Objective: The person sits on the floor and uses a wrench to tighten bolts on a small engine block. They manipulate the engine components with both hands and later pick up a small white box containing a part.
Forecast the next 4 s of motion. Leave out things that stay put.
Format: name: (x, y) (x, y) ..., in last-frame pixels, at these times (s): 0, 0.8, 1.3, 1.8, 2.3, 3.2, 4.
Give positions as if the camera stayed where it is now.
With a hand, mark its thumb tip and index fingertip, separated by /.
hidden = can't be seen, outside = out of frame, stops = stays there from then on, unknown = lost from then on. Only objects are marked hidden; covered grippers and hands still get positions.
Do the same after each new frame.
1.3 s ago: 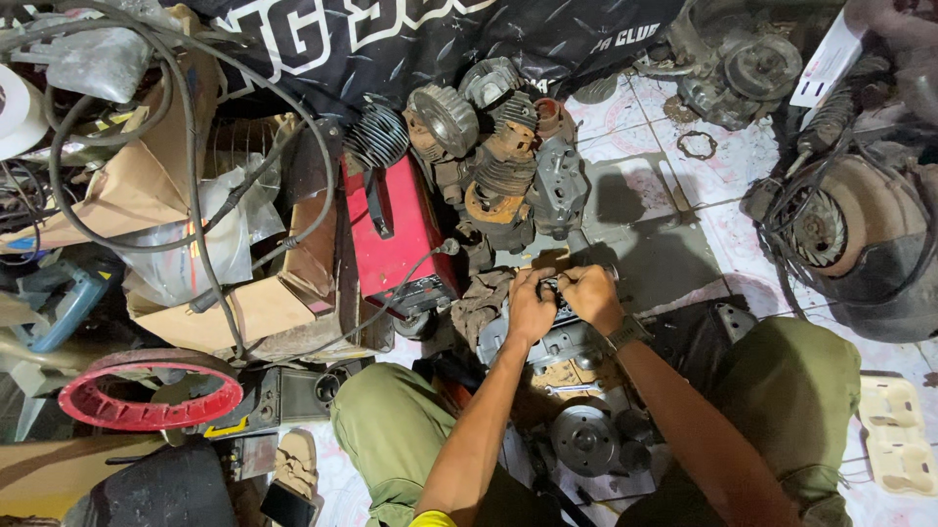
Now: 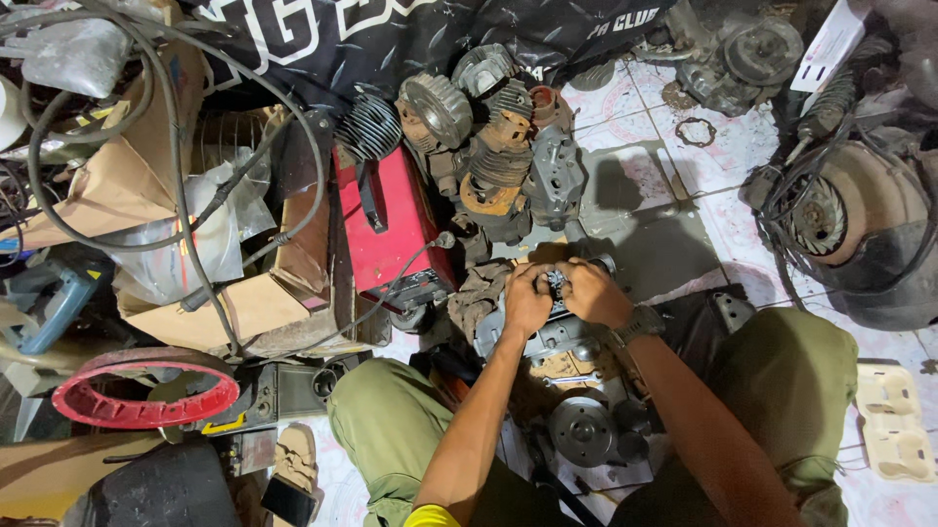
right hand: (562, 284)/(551, 265) (569, 281)/(568, 267) (566, 269)/(568, 263) (557, 262)/(567, 259) (549, 264)/(562, 262) (556, 257)/(555, 240) (561, 266)/(542, 261)

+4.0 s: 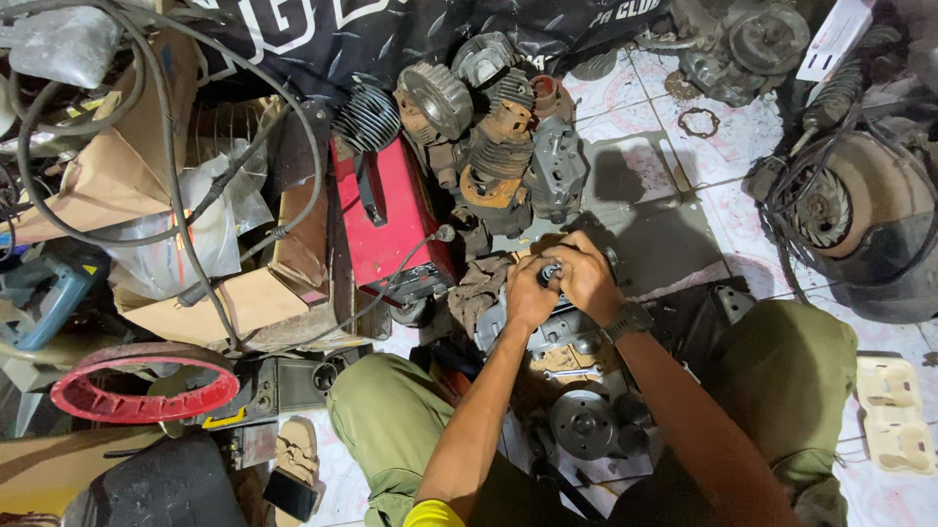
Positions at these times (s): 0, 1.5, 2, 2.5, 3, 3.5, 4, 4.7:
right hand: (562, 260)/(543, 256) (576, 251)/(562, 250) (559, 259)/(566, 253) (555, 260)/(562, 256) (556, 255)/(562, 255) (558, 260)/(553, 253) (565, 257)/(566, 252) (560, 259)/(566, 253)

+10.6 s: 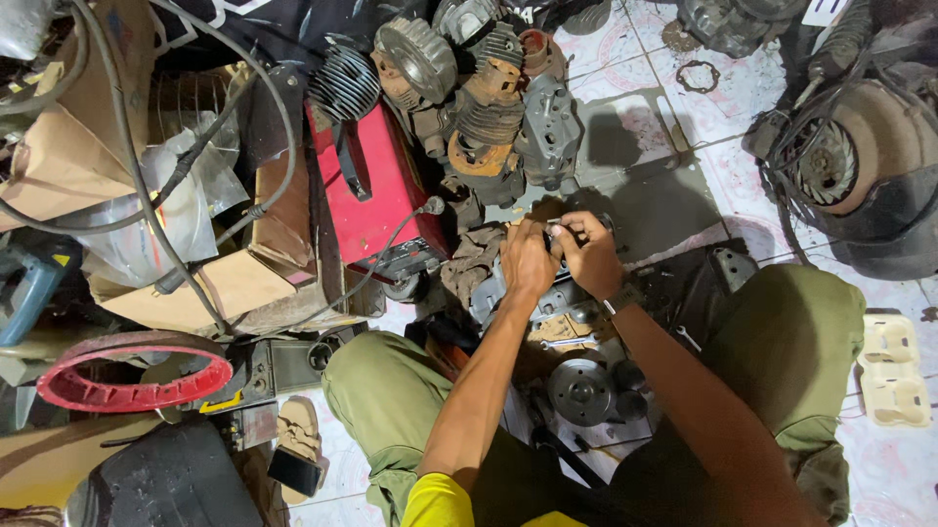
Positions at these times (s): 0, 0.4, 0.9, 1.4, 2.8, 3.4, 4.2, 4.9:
left hand: (555, 245)/(545, 234) (555, 241)/(545, 232) (556, 237)/(548, 228) (559, 236)/(557, 226) (614, 288)/(607, 284) (599, 267)/(595, 265) (541, 258)/(533, 235) (546, 254)/(537, 233)
right hand: (559, 223)/(562, 217) (557, 223)/(560, 216) (563, 220)/(565, 215) (588, 203)/(590, 199) (660, 306)/(665, 312) (698, 244)/(711, 269) (574, 238)/(566, 239) (563, 236)/(556, 233)

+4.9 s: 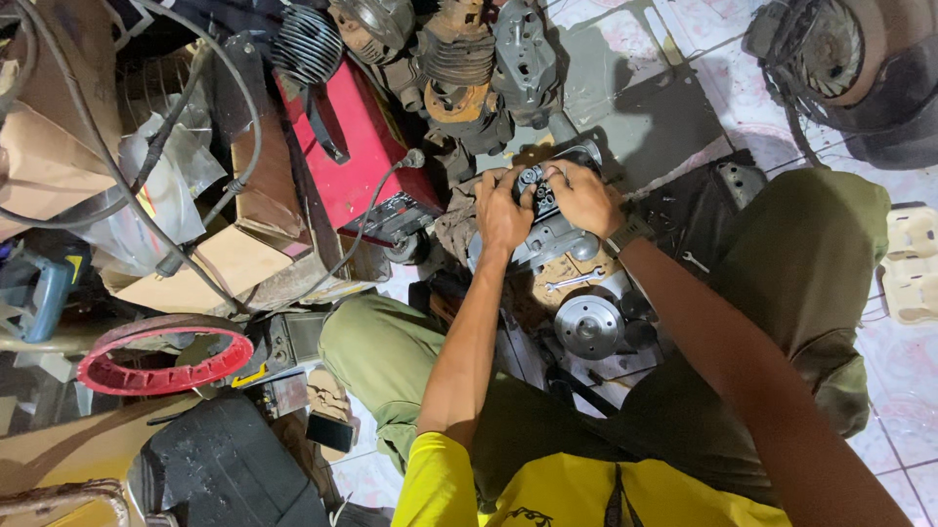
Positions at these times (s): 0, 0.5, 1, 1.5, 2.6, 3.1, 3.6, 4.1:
metal engine part with yellow roller: (531, 177) (522, 174) (538, 221) (543, 242) (519, 300) (357, 346) (325, 354) (382, 337)
small white and orange box: (453, 311) (453, 311) (453, 311) (453, 311) (453, 311) (453, 311) (460, 316) (480, 315)
left hand: (532, 189)/(521, 169) (519, 173)/(513, 157) (517, 216)/(526, 206) (527, 234)/(535, 226) (506, 298)/(504, 283) (336, 347)/(347, 336) (294, 354)/(315, 344) (359, 314)/(381, 327)
right hand: (548, 168)/(542, 167) (556, 149)/(536, 151) (646, 141)/(651, 174) (665, 258)/(667, 258) (693, 193)/(690, 200) (445, 333)/(448, 333) (471, 323)/(469, 311) (491, 285)/(482, 263)

